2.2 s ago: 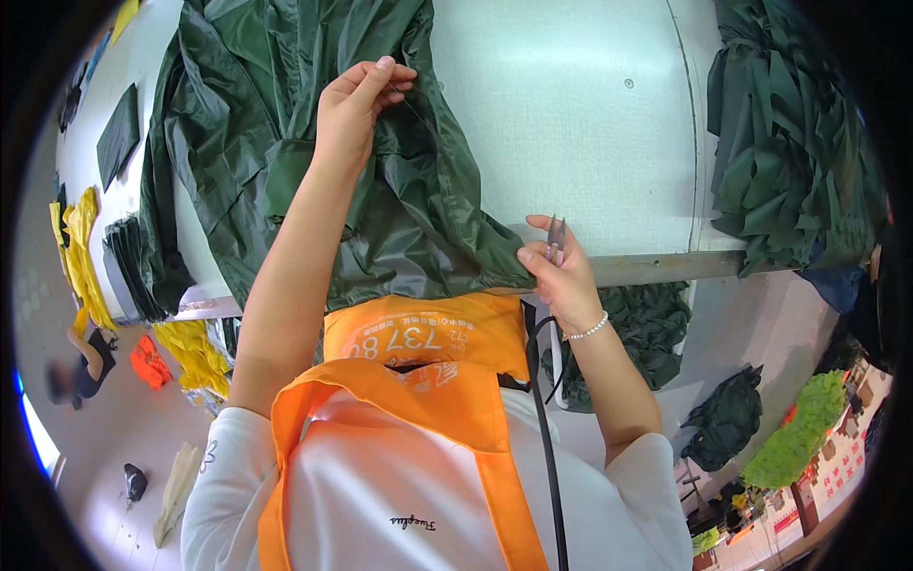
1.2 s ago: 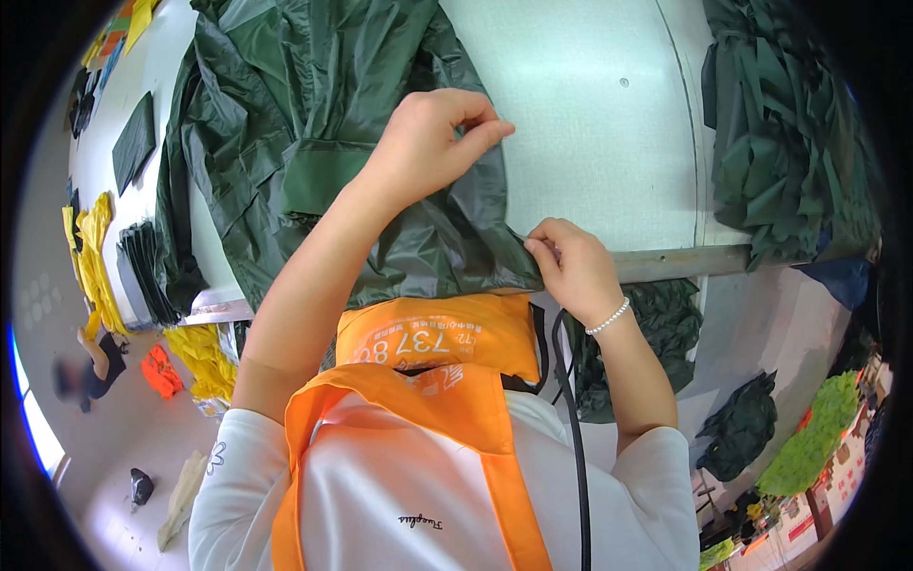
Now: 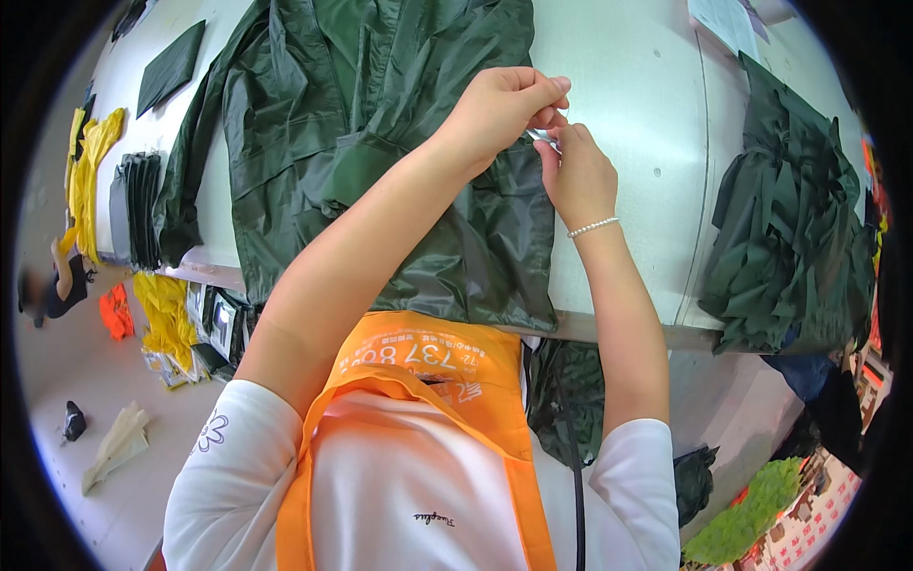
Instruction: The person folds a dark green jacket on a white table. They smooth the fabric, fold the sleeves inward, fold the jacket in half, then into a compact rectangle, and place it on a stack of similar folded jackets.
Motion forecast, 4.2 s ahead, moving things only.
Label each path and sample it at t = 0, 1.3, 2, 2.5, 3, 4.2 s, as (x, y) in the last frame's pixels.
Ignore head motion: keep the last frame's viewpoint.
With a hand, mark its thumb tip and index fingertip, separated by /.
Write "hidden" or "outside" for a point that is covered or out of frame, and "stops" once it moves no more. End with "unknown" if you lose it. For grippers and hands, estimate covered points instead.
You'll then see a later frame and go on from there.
small metal thread snips: (545, 138) (576, 204) (566, 175) (554, 166) (561, 155) (564, 138)
left hand: (565, 81)/(554, 109) (359, 298)/(346, 297) (536, 164)/(536, 171) (544, 172)/(543, 179) (525, 170)/(522, 168) (539, 135)/(536, 136)
right hand: (543, 144)/(553, 138) (558, 206)/(559, 218) (564, 184)/(575, 171) (554, 171)/(561, 164) (543, 157)/(555, 157) (551, 138)/(554, 142)

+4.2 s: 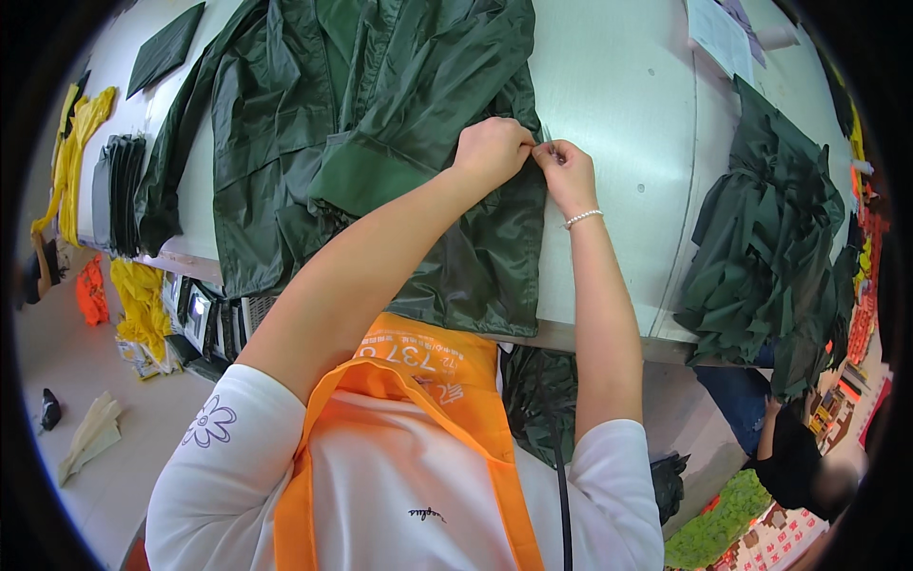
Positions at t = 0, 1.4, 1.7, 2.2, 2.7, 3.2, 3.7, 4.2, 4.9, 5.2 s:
dark green jacket: (377, 150) (384, 186) (378, 169) (370, 153) (356, 179) (373, 199) (349, 139) (336, 129) (313, 117) (315, 136)
small metal thread snips: (552, 148) (551, 304) (560, 274) (511, 267) (531, 308) (526, 304) (518, 221) (549, 84) (451, 6) (486, 63)
left hand: (527, 144)/(525, 145) (396, 320)/(395, 283) (484, 218)/(510, 202) (499, 130)/(506, 113) (480, 155)/(497, 137) (469, 305)/(480, 267) (371, 248)/(391, 181) (311, 255)/(339, 199) (253, 201)/(283, 176) (326, 212)/(344, 196)
right hand: (539, 147)/(541, 151) (517, 296)/(526, 288) (530, 267)/(533, 259) (493, 258)/(495, 257) (513, 303)/(511, 310) (504, 302)/(499, 287) (487, 220)/(491, 187) (503, 79)/(530, 81) (423, 13)/(441, 16) (425, 55)/(474, 57)

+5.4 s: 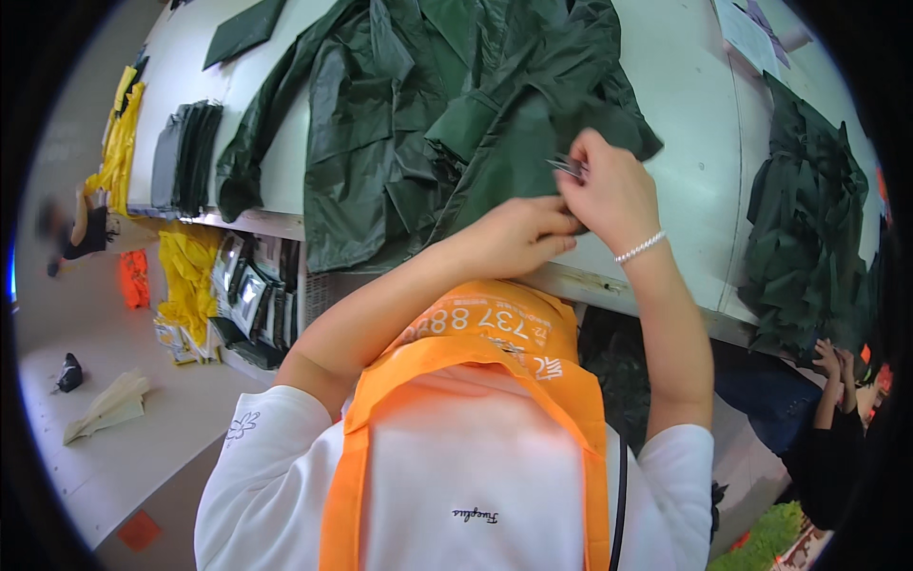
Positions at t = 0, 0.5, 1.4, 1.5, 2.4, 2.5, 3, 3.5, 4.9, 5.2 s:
dark green jacket: (456, 114) (488, 152) (472, 141) (476, 135) (484, 108) (481, 104) (458, 100) (458, 107) (483, 99) (484, 103)
small metal thread snips: (571, 168) (645, 310) (570, 157) (575, 163) (619, 230) (680, 191) hidden hidden (654, 219) (656, 215)
left hand: (566, 251)/(580, 235) (536, 220)/(549, 201) (540, 196)/(533, 193) (554, 218)/(550, 212) (577, 171)/(563, 146) (575, 168)/(569, 154) (629, 202)/(605, 134) (569, 211)/(553, 190) (576, 222)/(593, 205) (578, 218)/(591, 202)
right hand: (555, 172)/(581, 164) (635, 298)/(643, 299) (536, 142)/(567, 132) (533, 144)/(553, 141) (658, 191)/(620, 186) (668, 180)/(642, 160) (647, 118)/(648, 117) (615, 158)/(626, 140) (636, 224)/(659, 208) (637, 221)/(662, 205)

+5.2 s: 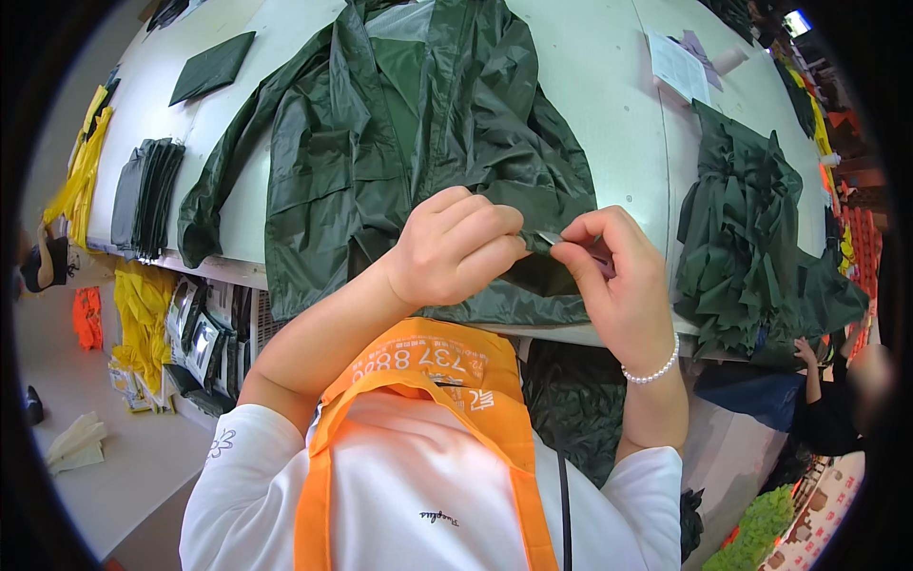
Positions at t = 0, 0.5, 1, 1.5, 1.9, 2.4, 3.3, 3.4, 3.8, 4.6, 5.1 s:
dark green jacket: (425, 164) (418, 170) (400, 188) (325, 184) (334, 184) (362, 201) (375, 204) (377, 201) (365, 213) (362, 217) (369, 220)
small metal thread snips: (568, 246) (609, 214) (667, 246) stops
left hand: (506, 256)/(514, 241) (499, 289)/(495, 265) (367, 244)/(382, 255) (129, 200)/(143, 199) (248, 275)/(253, 264) (357, 286)/(360, 297) (376, 302)/(372, 302) (375, 302)/(374, 304) (343, 303)/(353, 304) (354, 313)/(351, 312) (355, 340)/(351, 342)
right hand: (556, 253)/(576, 237) (597, 212)/(608, 206) (587, 202)/(592, 192) (413, 293)/(417, 278) (594, 253)/(589, 246) (388, 304)/(378, 305) (375, 316)/(372, 317) (381, 316)/(379, 315) (374, 317)/(374, 323) (365, 315)/(366, 323) (369, 317)/(369, 311)

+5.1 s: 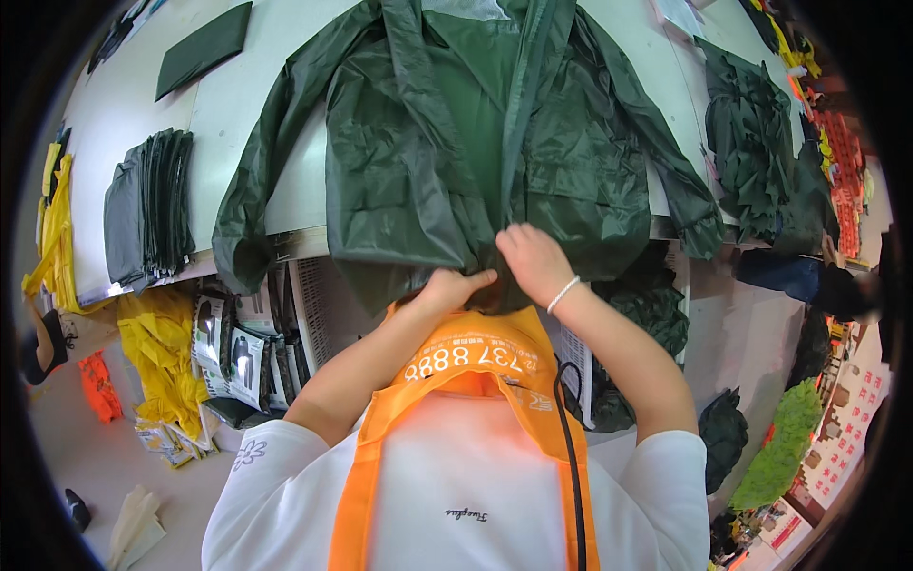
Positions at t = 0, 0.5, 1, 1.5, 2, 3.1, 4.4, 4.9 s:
dark green jacket: (488, 150) (465, 157) (463, 127) (467, 107) (470, 85) (466, 90) (454, 103) (456, 108)
left hand: (498, 274)/(481, 283) (503, 361)/(497, 342) (450, 329)/(443, 332) (453, 42)/(434, 54) (439, 27)/(442, 37) (356, 94)/(333, 66) (428, 63)/(421, 49) (486, 144)/(443, 147)
right hand: (509, 246)/(508, 240) (497, 7)/(507, 8) (503, 39)/(521, 32) (463, 37)/(464, 35) (446, 40)/(456, 40) (557, 74)/(569, 49) (444, 40)/(451, 42) (486, 120)/(505, 117)

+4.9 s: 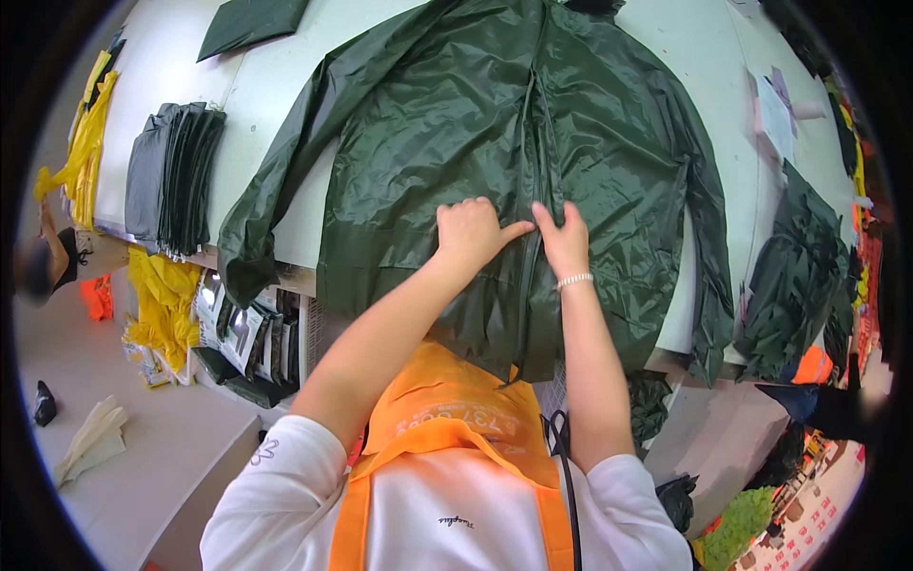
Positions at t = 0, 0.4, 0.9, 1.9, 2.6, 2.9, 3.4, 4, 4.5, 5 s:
dark green jacket: (506, 178) (518, 182) (513, 183) (503, 181) (502, 185) (507, 210) (513, 238) (530, 239) (520, 192) (550, 200)
left hand: (524, 232)/(479, 217) (538, 233)/(505, 220) (528, 242)/(486, 229) (484, 245)/(480, 228) (484, 327)/(494, 338) (504, 332)/(503, 328) (506, 340)/(509, 337) (493, 334)/(501, 332) (410, 331)/(413, 328) (465, 254)/(405, 210)
right hand: (533, 206)/(555, 203) (552, 239)/(559, 231) (550, 247)/(555, 237) (508, 239)/(517, 237) (532, 298)/(559, 284) (549, 336)/(564, 315) (520, 352)/(524, 335) (500, 363)/(512, 338) (651, 252)/(664, 230) (635, 191)/(628, 151)

